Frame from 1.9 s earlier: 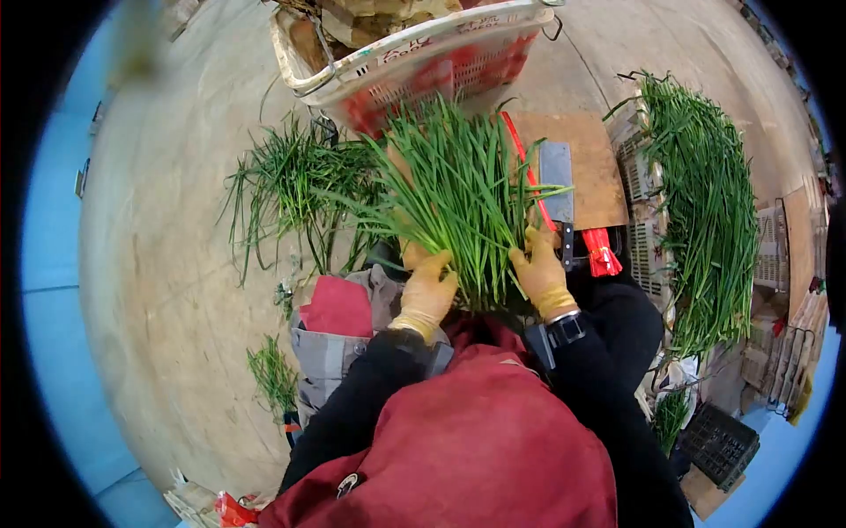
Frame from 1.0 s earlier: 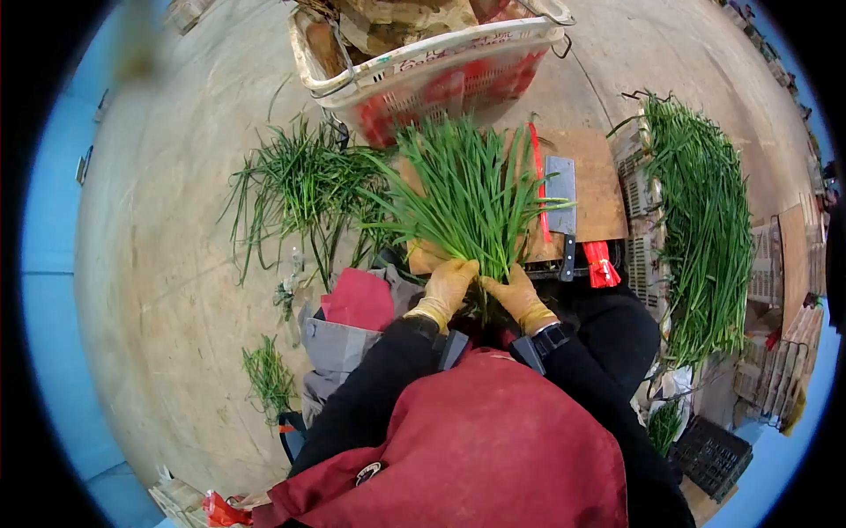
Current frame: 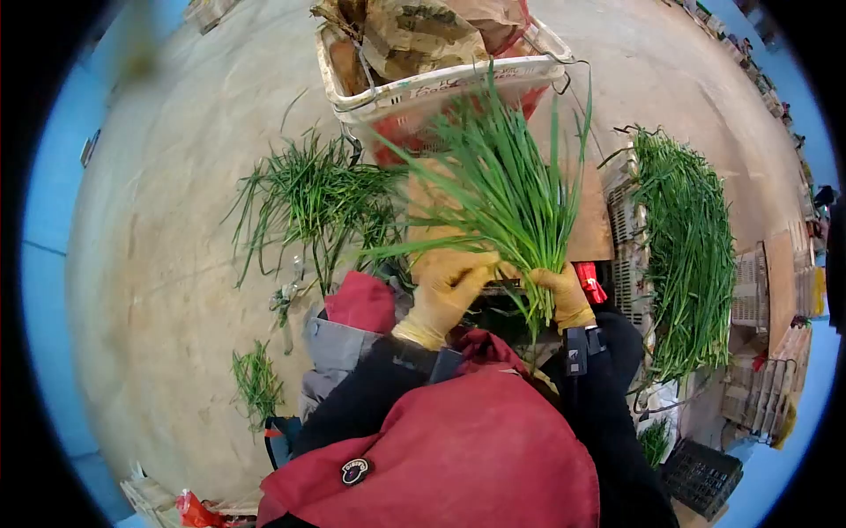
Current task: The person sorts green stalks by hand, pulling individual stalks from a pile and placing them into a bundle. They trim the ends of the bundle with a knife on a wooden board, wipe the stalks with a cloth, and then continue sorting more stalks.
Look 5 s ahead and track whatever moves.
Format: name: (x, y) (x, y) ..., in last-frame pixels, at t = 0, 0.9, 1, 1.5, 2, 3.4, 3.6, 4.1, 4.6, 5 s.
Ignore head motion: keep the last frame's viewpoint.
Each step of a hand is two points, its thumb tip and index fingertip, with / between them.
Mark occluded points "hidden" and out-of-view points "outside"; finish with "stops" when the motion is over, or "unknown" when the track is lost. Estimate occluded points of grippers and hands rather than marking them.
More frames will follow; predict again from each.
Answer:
bunch of green stalks: (518, 205) (520, 212) (520, 208) (527, 197) (542, 195) (527, 235) (482, 242) (402, 229) (388, 250) (401, 259)
left hand: (487, 274)/(492, 254) (532, 332)/(536, 323) (525, 325)/(528, 324) (516, 303)/(520, 304) (484, 292)/(492, 294) (504, 284)/(506, 271) (475, 267)/(490, 248) (423, 257)/(451, 244) (385, 254)/(395, 238) (432, 307)/(435, 295)
right hand: (532, 272)/(526, 248) (518, 264)/(517, 240) (518, 257)/(516, 235) (520, 237)/(516, 230) (538, 240)/(527, 234) (528, 312)/(528, 284) (520, 343)/(523, 305) (507, 340)/(505, 298) (493, 347)/(483, 307) (532, 305)/(525, 284)

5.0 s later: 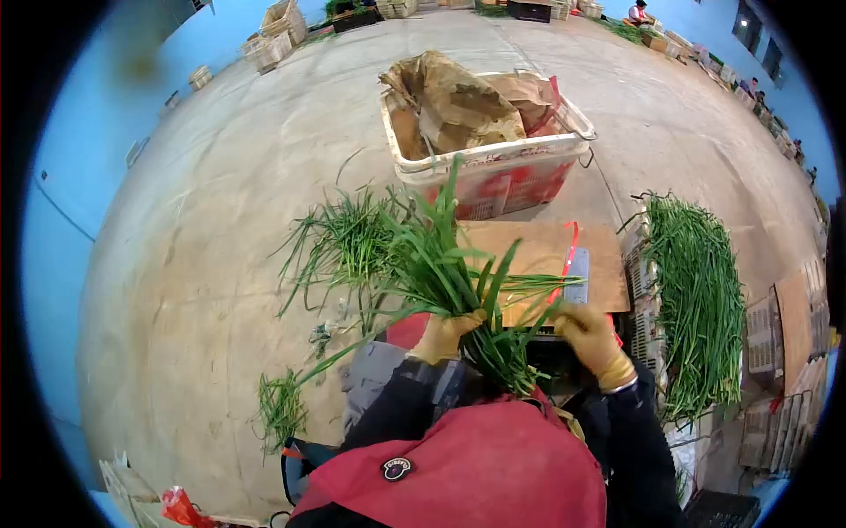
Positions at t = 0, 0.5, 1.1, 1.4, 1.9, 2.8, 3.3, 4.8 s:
bunch of green stalks: (456, 290) (482, 297) (473, 295) (463, 301) (436, 303) (435, 300) (437, 298) (422, 292)
left hand: (477, 331)/(480, 322) (499, 344)/(503, 327) (484, 329)/(489, 320) (474, 322)/(485, 311) (452, 328)/(468, 310) (443, 313)/(451, 312) (453, 314)/(466, 295) (432, 295)/(434, 282)
right hand: (557, 327)/(553, 311) (511, 227)/(498, 200) (581, 195)/(560, 173) (622, 196)/(604, 172) (680, 248)/(670, 218) (684, 297)/(707, 273) (492, 341)/(492, 331) (471, 243)/(461, 226)

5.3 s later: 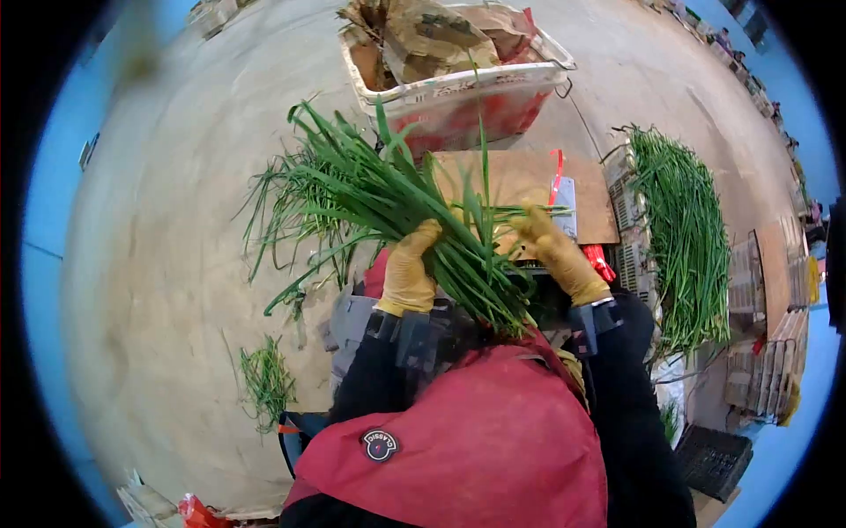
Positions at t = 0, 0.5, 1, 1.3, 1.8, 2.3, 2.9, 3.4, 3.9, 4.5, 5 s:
bunch of green stalks: (416, 218) (447, 196) (437, 243) (413, 274) (400, 293) (395, 291) (388, 292) (381, 294) stops
left hand: (436, 227)/(442, 212) (460, 181)/(449, 153) (431, 209)/(420, 165) (321, 209)/(329, 176) (300, 281)/(310, 269) (300, 282)/(315, 272) (292, 292)/(307, 280) (289, 295)/(304, 285) (289, 293)/(302, 281) (287, 292)/(296, 278) (290, 294)/(303, 279)
right hand: (535, 240)/(525, 206) (473, 269)/(458, 229) (466, 290)/(451, 271) (482, 275)/(463, 283) (581, 267)/(565, 276) (503, 329)/(501, 318) (625, 248)/(610, 251) (494, 311)/(485, 305) (529, 314)/(527, 312) (480, 301)/(466, 295) (511, 301)/(495, 286)

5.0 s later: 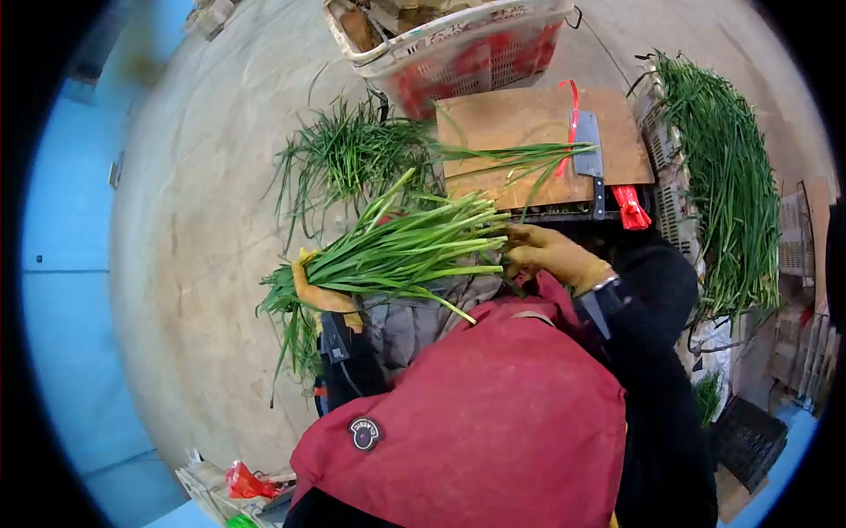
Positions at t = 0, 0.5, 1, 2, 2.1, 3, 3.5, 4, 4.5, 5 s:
bunch of green stalks: (383, 256) (383, 254) (383, 255) (380, 259) (379, 260) (365, 262) (379, 259) (362, 274) (343, 281) (352, 281)
left hand: (294, 265)/(305, 249) (294, 265)/(305, 250) (296, 265)/(306, 249) (286, 263)/(291, 247) (285, 264)/(289, 246) (279, 257)/(281, 239) (286, 259)/(290, 245) (269, 279)/(265, 254) (259, 290)/(253, 272) (256, 289)/(253, 274)
right hand: (510, 255)/(497, 238) (535, 252)/(535, 254) (513, 266)/(501, 235) (532, 259)/(530, 264) (568, 274)/(560, 268) (506, 271)/(479, 246) (553, 281)/(554, 274) (542, 262)/(533, 259) (440, 245)/(421, 238) (545, 251)/(537, 234)

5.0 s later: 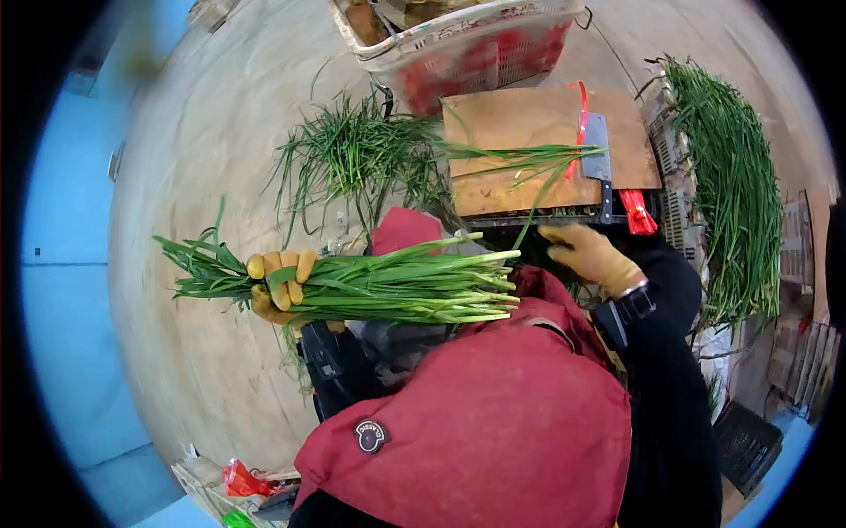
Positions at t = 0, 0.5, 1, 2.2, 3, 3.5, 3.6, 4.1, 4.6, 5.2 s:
bunch of green stalks: (357, 285) (353, 285) (354, 285) (323, 288) (364, 264) (481, 244) (496, 263) (436, 302) (446, 301) (466, 303)
left hand: (256, 292)/(253, 276) (259, 294)/(255, 281) (258, 294)/(255, 276) (260, 289)/(260, 271) (232, 271)/(230, 241) (350, 335)/(364, 313) (414, 370)/(411, 347) (299, 346)/(300, 350) (474, 270)/(473, 230) (478, 236)/(481, 225)
right hand: (554, 255)/(546, 237) (498, 232)/(489, 241) (473, 257)/(460, 247) (472, 233)/(470, 243) (541, 252)/(547, 258) (536, 238)/(495, 222) (564, 218)/(514, 211) (531, 224)/(497, 216) (513, 225)/(487, 226) (543, 229)/(491, 202)

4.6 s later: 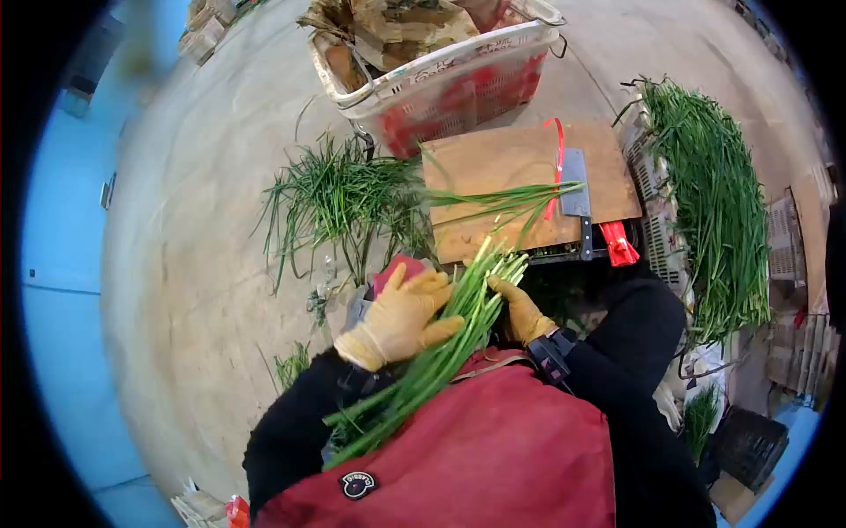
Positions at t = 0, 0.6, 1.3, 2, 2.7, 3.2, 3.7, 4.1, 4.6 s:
bunch of green stalks: (430, 354) (445, 361) (461, 350) (491, 343) (491, 341) (503, 338) (491, 349) (494, 345) (495, 343)
left hand: (453, 325)/(451, 286) (453, 300)/(457, 285) (460, 327)/(472, 312) (492, 331)/(502, 326) (493, 334)/(504, 328) (497, 359)/(507, 332) (496, 351)/(505, 331) (487, 350)/(502, 333) (487, 353)/(502, 339)
right hand: (491, 276)/(466, 278) (514, 291)/(465, 263) (519, 297)/(484, 264) (591, 252)/(582, 249) (546, 291)/(541, 282) (559, 270)/(551, 257) (528, 303)/(532, 301) (589, 265)/(589, 259) (596, 263)/(599, 262)

